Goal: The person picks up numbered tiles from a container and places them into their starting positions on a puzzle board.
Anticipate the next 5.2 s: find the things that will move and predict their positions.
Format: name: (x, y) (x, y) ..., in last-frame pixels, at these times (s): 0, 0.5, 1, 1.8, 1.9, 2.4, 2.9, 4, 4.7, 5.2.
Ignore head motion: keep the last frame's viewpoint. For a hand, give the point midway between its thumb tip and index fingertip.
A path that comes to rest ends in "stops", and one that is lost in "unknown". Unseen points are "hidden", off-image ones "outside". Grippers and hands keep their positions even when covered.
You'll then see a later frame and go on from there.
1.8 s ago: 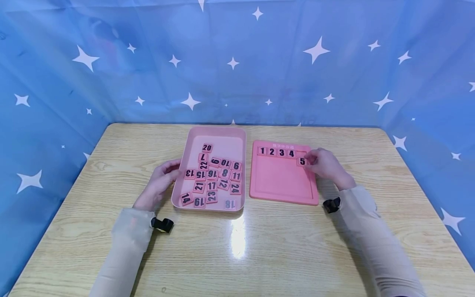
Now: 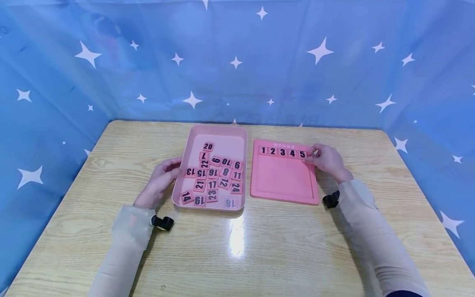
pink number 6 tile: (216, 160) (216, 160) (216, 160) (216, 160) (216, 160) (216, 160) (216, 160) (215, 160) (229, 142) (268, 156)
right hand: (313, 158) (269, 141) (227, 147) (219, 152) (220, 152) (221, 149) (218, 150) (218, 160) (233, 144) (272, 156)

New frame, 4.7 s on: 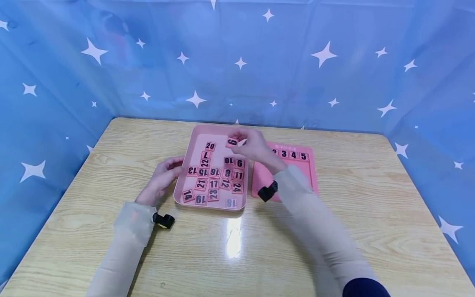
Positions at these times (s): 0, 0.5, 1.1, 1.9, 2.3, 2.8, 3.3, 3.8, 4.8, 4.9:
pink number 6 tile: (232, 142) (270, 157) (270, 165) (267, 166) (266, 164) (265, 161) stops
right hand: (236, 143) (274, 157) (275, 167) (275, 168) (276, 167) (273, 166) (273, 164) (265, 153) (217, 145) (214, 145)

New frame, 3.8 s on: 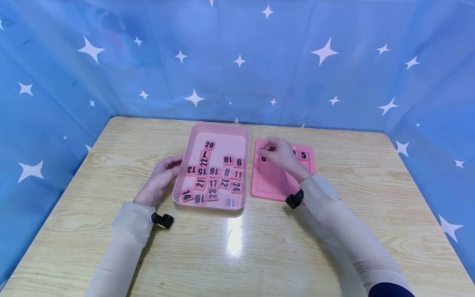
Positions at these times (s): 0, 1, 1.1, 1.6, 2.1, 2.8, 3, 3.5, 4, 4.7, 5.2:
pink number 7 tile: (205, 153) (205, 153) (205, 153) (205, 153) (205, 154) (204, 153) (204, 152) (206, 143) (244, 139) (275, 158) (278, 164)
right hand: (264, 152) (216, 144) (213, 145) (212, 151) (214, 153) (211, 153) (211, 153) (213, 144) (252, 140) (284, 159) (286, 165)

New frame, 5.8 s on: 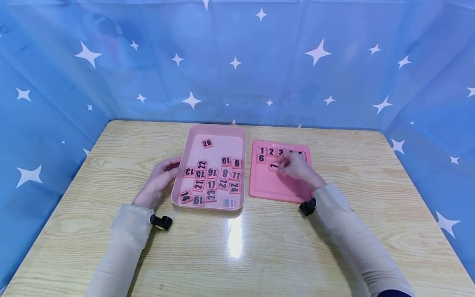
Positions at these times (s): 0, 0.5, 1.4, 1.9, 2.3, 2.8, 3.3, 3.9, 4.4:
right hand: (283, 168) (284, 168) (269, 150) (223, 155) (222, 158) (226, 166) (228, 170) (226, 172) (232, 172)

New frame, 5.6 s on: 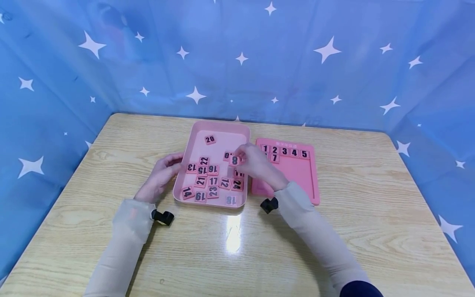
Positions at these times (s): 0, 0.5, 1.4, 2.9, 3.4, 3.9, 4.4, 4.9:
pink number 8 tile: (235, 160) (274, 164) (288, 167) (287, 161) stops
right hand: (240, 163) (281, 166) (296, 171) (294, 167) (294, 163) (266, 149) (240, 147) (240, 153)

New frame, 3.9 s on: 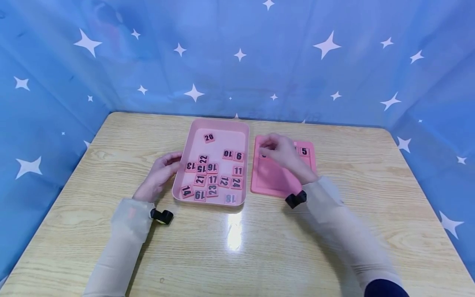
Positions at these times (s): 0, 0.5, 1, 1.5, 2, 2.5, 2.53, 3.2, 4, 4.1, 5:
pink number 9 tile: (239, 156) (238, 155) (237, 155) (227, 152) (220, 151) (220, 151) (220, 151) (220, 151) (228, 137) (235, 135) (295, 160)
pink number 10 tile: (228, 153) (228, 153) (228, 153) (217, 152) (209, 149) stops
right hand: (266, 147) (239, 145) (239, 152) (231, 149) (226, 141) (225, 147) (225, 147) (225, 152) (234, 137) (241, 135) (301, 159)

